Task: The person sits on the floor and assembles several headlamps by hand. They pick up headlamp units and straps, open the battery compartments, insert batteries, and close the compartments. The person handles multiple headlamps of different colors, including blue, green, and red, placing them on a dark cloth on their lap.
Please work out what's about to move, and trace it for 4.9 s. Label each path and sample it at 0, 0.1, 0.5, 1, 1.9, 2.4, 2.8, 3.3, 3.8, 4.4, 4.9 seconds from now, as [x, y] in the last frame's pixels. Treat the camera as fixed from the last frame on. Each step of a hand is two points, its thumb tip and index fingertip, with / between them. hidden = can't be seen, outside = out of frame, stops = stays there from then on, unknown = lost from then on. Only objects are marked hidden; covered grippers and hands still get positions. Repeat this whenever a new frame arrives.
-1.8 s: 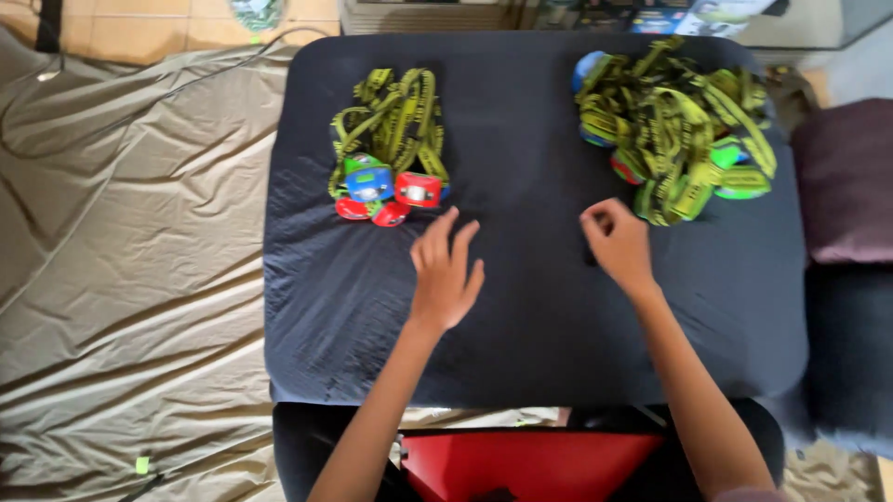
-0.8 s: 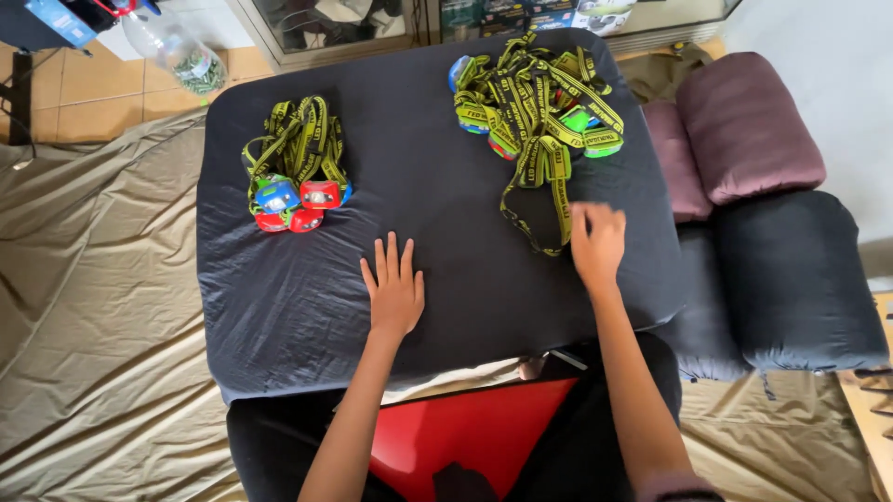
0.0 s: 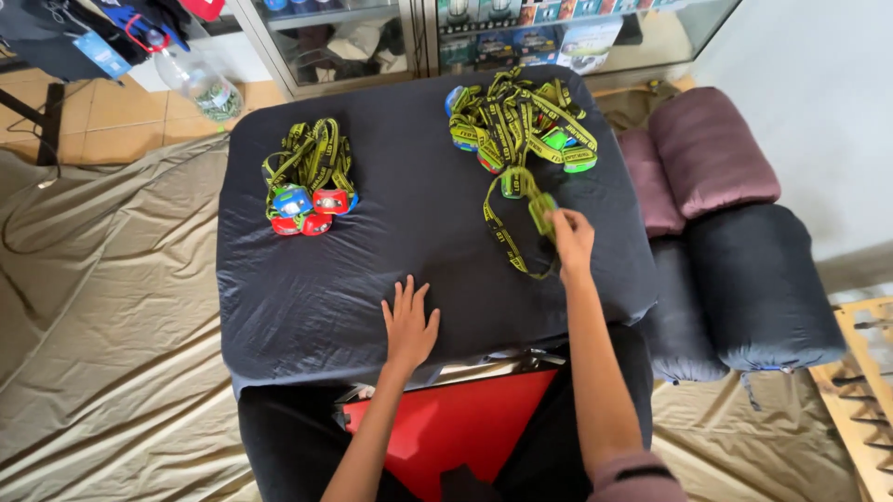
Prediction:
blue headlamp with yellow-black strap: [544, 213] [545, 237] [469, 284] [402, 329] [386, 346] [366, 339] [412, 362] [370, 341] [402, 365] [371, 351] [371, 350]
small black cloth: [547, 276] [548, 283] [499, 304] [503, 328] [404, 377] [405, 395] [399, 378] [411, 389] [404, 392] [408, 388] [402, 393]
left hand: [436, 310]/[428, 285] [441, 304]/[432, 288] [447, 281]/[462, 265] [371, 327]/[395, 306] [379, 345]/[383, 341] [362, 354]/[364, 352] [414, 356]/[406, 351] [350, 354]/[357, 346] [403, 356]/[401, 328] [379, 363]/[366, 328] [370, 366]/[366, 328]
right hand: [548, 210]/[555, 210] [549, 231]/[561, 227] [463, 308]/[478, 272] [496, 323]/[495, 305] [396, 373]/[390, 332] [381, 383]/[375, 370] [418, 371]/[394, 351] [391, 371]/[381, 349] [394, 378]/[381, 363] [383, 384]/[384, 370] [380, 392]/[381, 367]

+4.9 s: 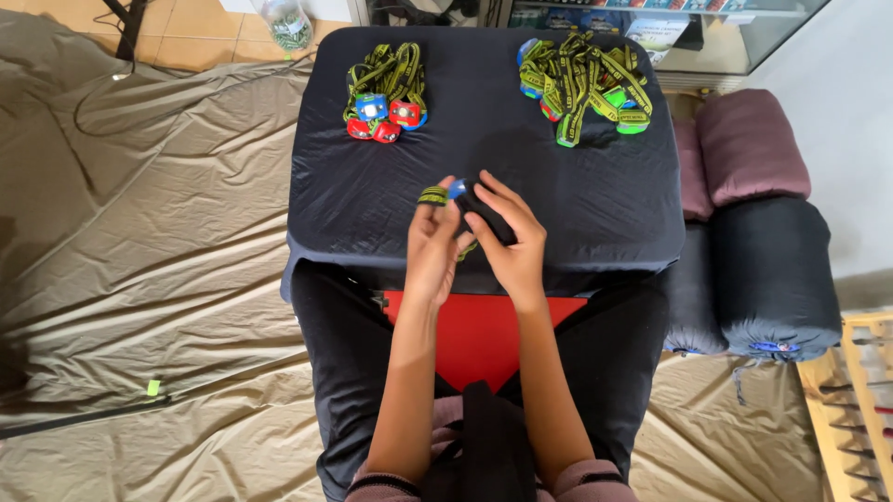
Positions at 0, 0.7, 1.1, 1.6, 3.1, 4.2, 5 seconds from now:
blue headlamp with yellow-black strap: [455, 194] [471, 211] [471, 207] [467, 214] [469, 216] [461, 216] [474, 208]
small black cloth: [486, 215] [476, 212] [487, 208] [482, 208] [481, 236] [527, 229] [499, 246]
left hand: [454, 203]/[452, 180] [479, 215]/[483, 186] [448, 206]/[452, 181] [466, 202]/[464, 181] [450, 207]/[466, 200] [462, 210]/[450, 190] [483, 224]/[464, 177]
right hand: [466, 214]/[476, 188] [487, 205]/[486, 189] [499, 200]/[494, 186] [486, 202]/[491, 193] [475, 233]/[479, 220] [534, 198]/[523, 193] [503, 199]/[480, 185]

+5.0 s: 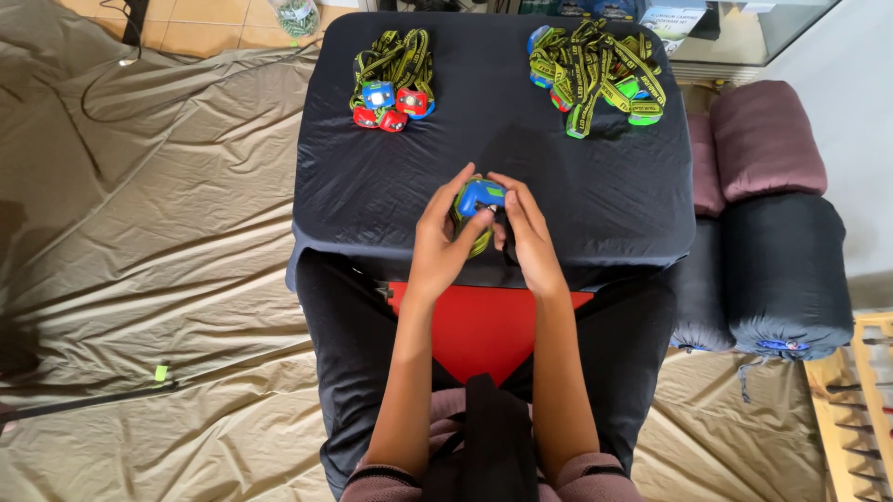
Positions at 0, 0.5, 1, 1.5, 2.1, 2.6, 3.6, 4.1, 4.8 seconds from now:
blue headlamp with yellow-black strap: [481, 198] [501, 204] [493, 207] [499, 210] [492, 209] [492, 204] [488, 215] stops
small black cloth: [507, 237] [512, 235] [511, 232] [519, 245] [522, 241] [529, 225] [512, 229] [503, 222] [501, 229]
left hand: [490, 214]/[472, 166] [496, 216]/[499, 194] [478, 208]/[479, 193] [467, 208]/[477, 193] [470, 211]/[471, 201] [482, 207]/[474, 192] [483, 210]/[484, 201] [480, 209]/[477, 193] [481, 214]/[477, 202]
right hand: [512, 189]/[488, 175] [520, 186]/[509, 179] [497, 200]/[491, 174] [511, 203]/[501, 179] [514, 198]/[509, 188] [521, 199]/[500, 187] [494, 222]/[496, 215] [488, 214]/[484, 210] [508, 243]/[484, 229]

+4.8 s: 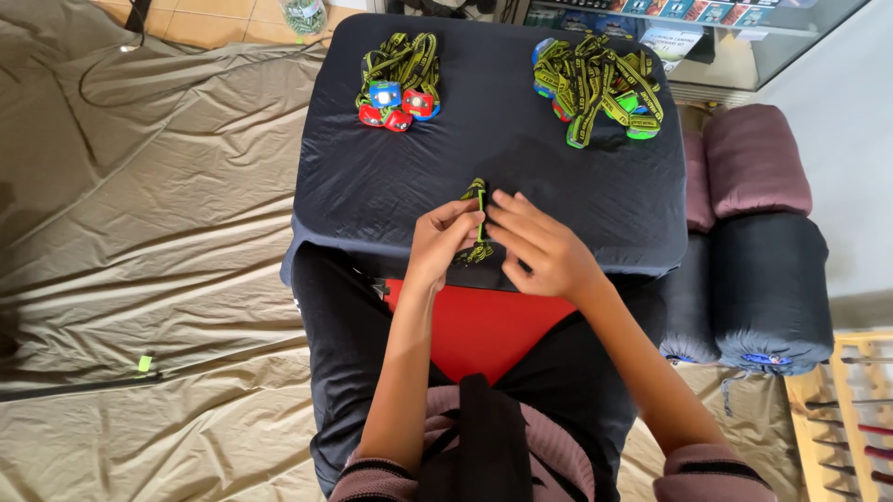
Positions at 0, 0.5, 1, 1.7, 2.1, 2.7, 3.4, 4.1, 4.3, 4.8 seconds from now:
blue headlamp with yellow-black strap: [486, 219] [480, 197] [486, 208] [490, 185] [476, 184] [473, 201] [466, 201] stops
small black cloth: [502, 227] [546, 210] [502, 203] [519, 199] [509, 203] [503, 215] [489, 209] [493, 216] [508, 220] [488, 213]
left hand: [482, 213]/[478, 202] [458, 206]/[461, 198] [485, 208]/[471, 183] [482, 200]/[467, 177] [449, 201]/[445, 176] [461, 201]/[467, 181] [451, 191]/[455, 179] [443, 191]/[447, 177] [445, 193]/[447, 183] [442, 183]/[451, 185]
right hand: [509, 242]/[486, 226] [552, 206]/[552, 192] [511, 203]/[494, 173] [487, 186]/[503, 169] [489, 203]/[504, 174] [488, 198]/[485, 179] [468, 201]/[480, 171] [457, 206]/[481, 188] [477, 201]/[498, 204] [459, 212]/[481, 178]

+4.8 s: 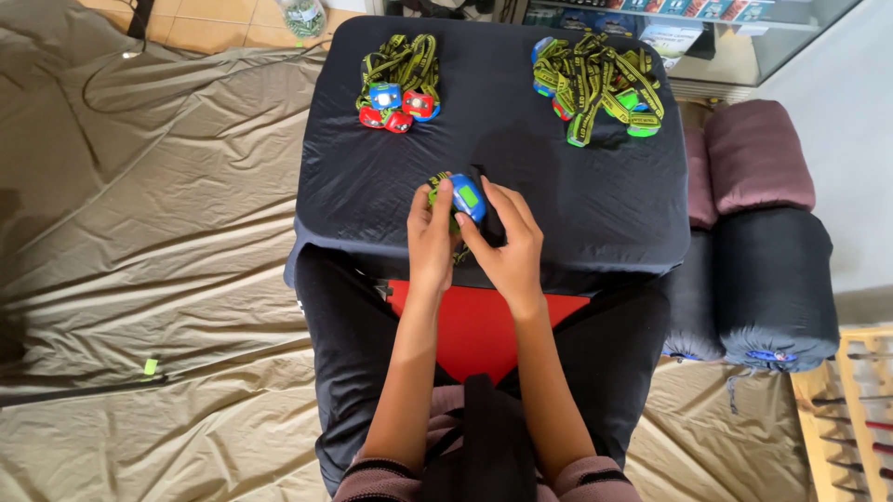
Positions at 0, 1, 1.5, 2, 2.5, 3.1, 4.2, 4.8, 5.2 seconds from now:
blue headlamp with yellow-black strap: [466, 198] [475, 210] [476, 206] [486, 207] [495, 207] [492, 198] [472, 175] [479, 176] [462, 172]
small black cloth: [490, 213] [492, 216] [497, 219] [513, 237] [521, 235] [544, 191] [476, 200] [487, 203] [476, 196]
left hand: [444, 184]/[453, 186] [467, 197]/[455, 213] [466, 192]/[462, 192] [450, 194]/[465, 175] [454, 194]/[474, 181] [463, 198]/[479, 199] [465, 191]/[463, 180] [466, 190]/[466, 181] [453, 193]/[447, 178]
right hand: [462, 212]/[482, 179] [477, 210]/[492, 189] [475, 207]/[492, 182] [522, 196]/[512, 189] [529, 198]/[519, 193] [549, 194]/[551, 174] [470, 211]/[467, 177] [488, 210]/[474, 189] [486, 210]/[473, 188]

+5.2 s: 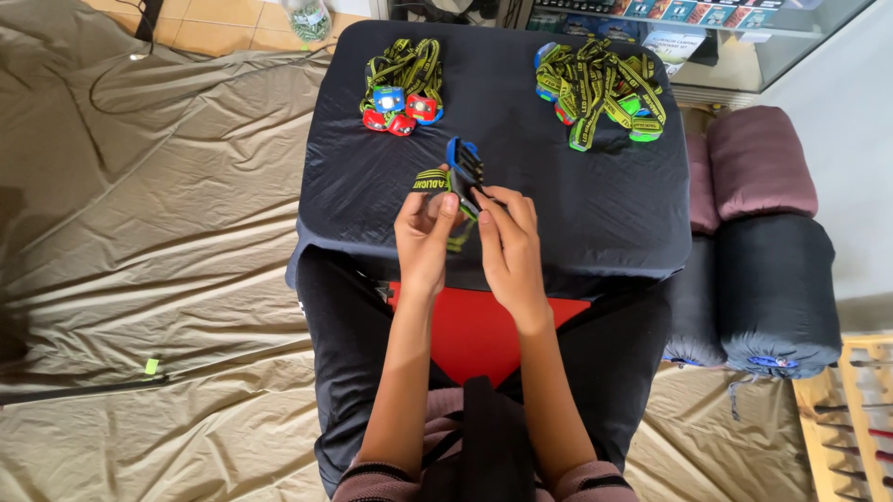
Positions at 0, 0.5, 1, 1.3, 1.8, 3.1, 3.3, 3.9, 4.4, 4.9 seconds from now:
blue headlamp with yellow-black strap: [463, 174] [472, 174] [460, 176] [480, 176] [465, 175] [483, 195] [487, 200] [496, 203] [497, 209] [487, 210]
small black cloth: [477, 198] [486, 198] [479, 212] [490, 211] [498, 216] [519, 236] [544, 222] [528, 229] [528, 226] [522, 229]
left hand: [454, 195]/[448, 180] [459, 192]/[458, 181] [446, 197]/[441, 176] [471, 200]/[466, 181] [438, 190]/[447, 178] [436, 189]/[465, 176] [446, 191]/[472, 176] [460, 196]/[482, 178] [469, 203]/[487, 184] [453, 201]/[473, 184]
right hand: [486, 212]/[474, 190] [472, 218]/[465, 182] [479, 218]/[463, 199] [483, 213]/[479, 186] [494, 221]/[474, 206] [524, 222]/[504, 227] [532, 211]/[522, 192] [510, 206]/[504, 196] [513, 213]/[525, 204] [503, 220]/[513, 210]

